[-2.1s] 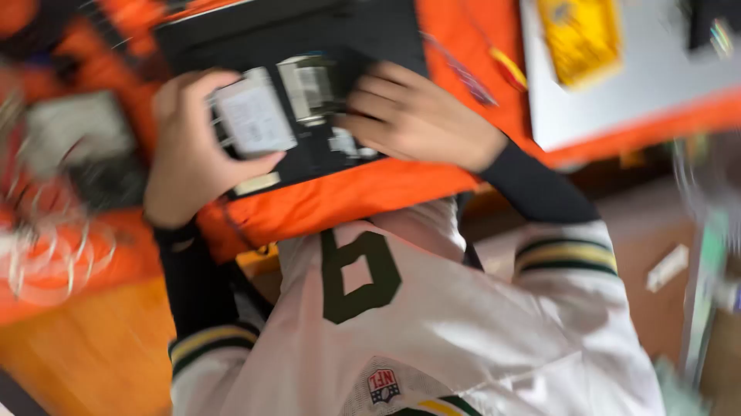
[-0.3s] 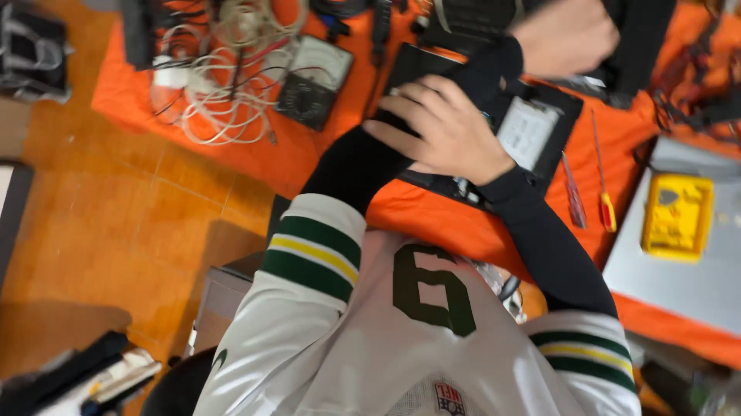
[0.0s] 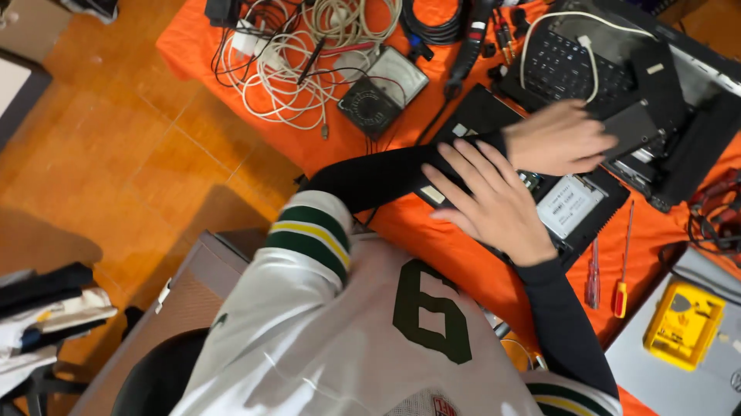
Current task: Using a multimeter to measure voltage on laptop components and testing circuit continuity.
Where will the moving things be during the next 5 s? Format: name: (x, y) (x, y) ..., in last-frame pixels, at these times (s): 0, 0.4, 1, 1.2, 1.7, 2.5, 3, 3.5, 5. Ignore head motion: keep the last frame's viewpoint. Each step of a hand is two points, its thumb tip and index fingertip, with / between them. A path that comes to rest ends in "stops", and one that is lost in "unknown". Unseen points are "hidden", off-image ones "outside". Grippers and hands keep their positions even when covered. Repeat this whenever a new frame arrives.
white-labelled 2.5-inch SSD: (568, 206) (555, 190) (576, 180) (575, 188) stops
red multimeter probe: (353, 50) (353, 50) (458, 37) (499, 32) (697, 163) (668, 185) (639, 195) (667, 193) (632, 194)
black multimeter probe: (311, 60) hidden hidden hidden hidden hidden (599, 138) (594, 134) (589, 142)
dark metal drive caddy: (626, 129) (630, 115) stops
left hand: (598, 154)/(589, 140) (313, 26)/(302, 5) (323, 4)/outside (454, 46)/(454, 31) (633, 101)/(658, 86) (571, 138)/(590, 114) (608, 164)/(615, 149) (605, 155)/(601, 144) (591, 157)/(594, 150)
right hand: (433, 215)/(428, 170) (543, 193)/(550, 175) (595, 201)/(599, 191) (607, 172)/(649, 147) (679, 171)/(690, 160) (665, 183)/(662, 175) (647, 188)/(636, 186) (686, 194)/(656, 186) (632, 182)/(616, 187)

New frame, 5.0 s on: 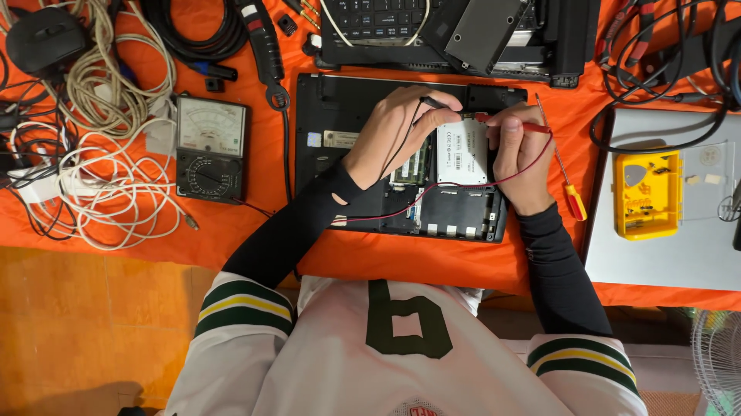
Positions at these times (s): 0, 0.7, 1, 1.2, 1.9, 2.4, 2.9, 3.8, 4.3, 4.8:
red multimeter probe: (518, 124) (511, 126) (508, 127) (506, 132) (503, 134) (499, 134) (502, 137) (499, 133) (500, 141) (500, 140)
black multimeter probe: (440, 105) (438, 106) (434, 109) (435, 110) (431, 114) (432, 114) (429, 110) (431, 109) (423, 116) (424, 114)
left hand: (453, 118)/(453, 106) (450, 122)/(446, 110) (445, 125)/(448, 115) (449, 124)/(447, 112) (447, 124)/(444, 114) (448, 125)/(445, 115) (446, 122)/(440, 112) (447, 119)/(444, 108) (441, 126)/(434, 118) (441, 123)/(436, 115)
right hand: (509, 116)/(499, 124) (506, 120)/(498, 131) (503, 121)/(496, 128) (501, 123)/(492, 130) (498, 127)/(488, 134) (493, 127)/(485, 134) (494, 128)/(487, 135) (492, 126)/(484, 133) (491, 135)/(484, 142) (492, 132)/(486, 140)

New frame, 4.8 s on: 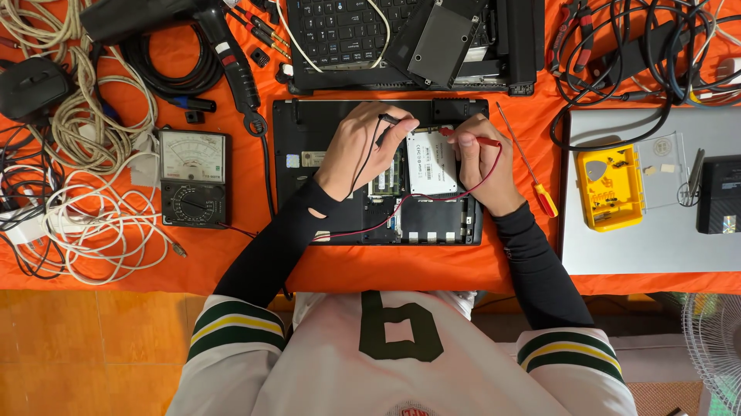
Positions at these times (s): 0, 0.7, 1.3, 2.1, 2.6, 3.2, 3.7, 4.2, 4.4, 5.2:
black multimeter probe: (394, 120) (394, 120) (396, 122) (399, 124) (401, 124) (404, 125) stops
left hand: (411, 127)/(405, 120) (411, 128)/(407, 121) (414, 129)/(409, 124) (417, 129)/(409, 125) (418, 131)/(411, 123) (421, 132)/(413, 125) (421, 131)/(413, 123) (421, 133)/(415, 123) (422, 133)/(416, 123) (423, 131)/(421, 123)

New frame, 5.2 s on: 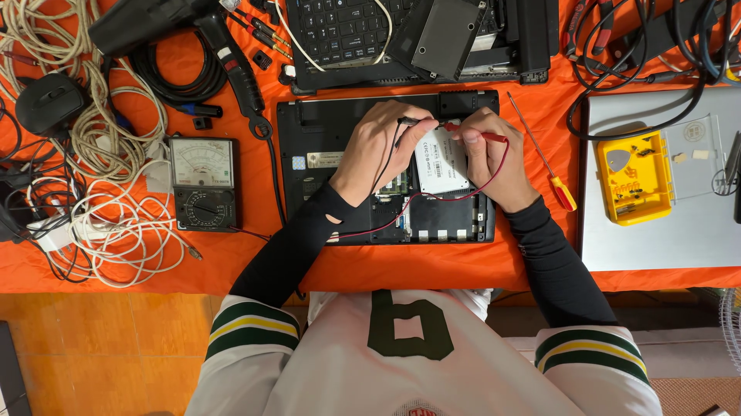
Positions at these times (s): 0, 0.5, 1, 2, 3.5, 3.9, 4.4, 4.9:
red multimeter probe: (478, 133) (479, 134) (483, 131) (486, 128) (488, 120) (519, 114) (499, 123) (502, 118)
black multimeter probe: (413, 121) (413, 123) (414, 123) (415, 120) (414, 106) stops
left hand: (429, 128)/(427, 119) (431, 128)/(425, 121) (431, 129)/(427, 122) (432, 127)/(427, 117) (434, 115)/(429, 105) stops
right hand: (465, 128)/(465, 135) (465, 128)/(466, 134) (475, 125)/(469, 133) (477, 120)/(472, 129) (479, 114)/(473, 122) (499, 107)/(506, 100) (479, 112)/(498, 113) (482, 115)/(499, 114)

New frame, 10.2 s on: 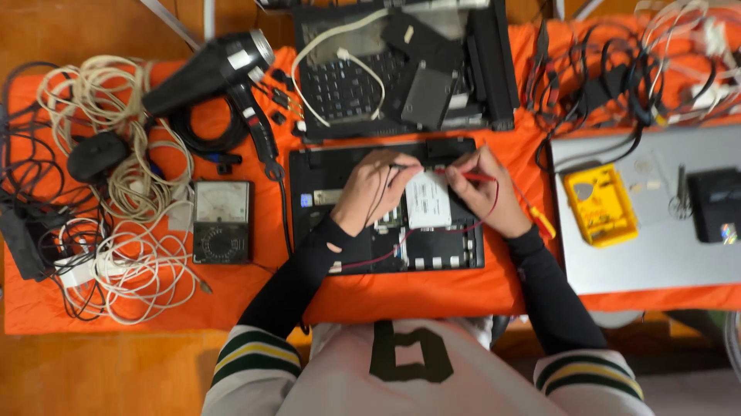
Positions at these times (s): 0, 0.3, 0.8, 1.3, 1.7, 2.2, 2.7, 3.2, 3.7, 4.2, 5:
red multimeter probe: (469, 176) (469, 181) (467, 182) (464, 183) (464, 183) (466, 190) (465, 191) (463, 191) (466, 192) (466, 192) (461, 187)

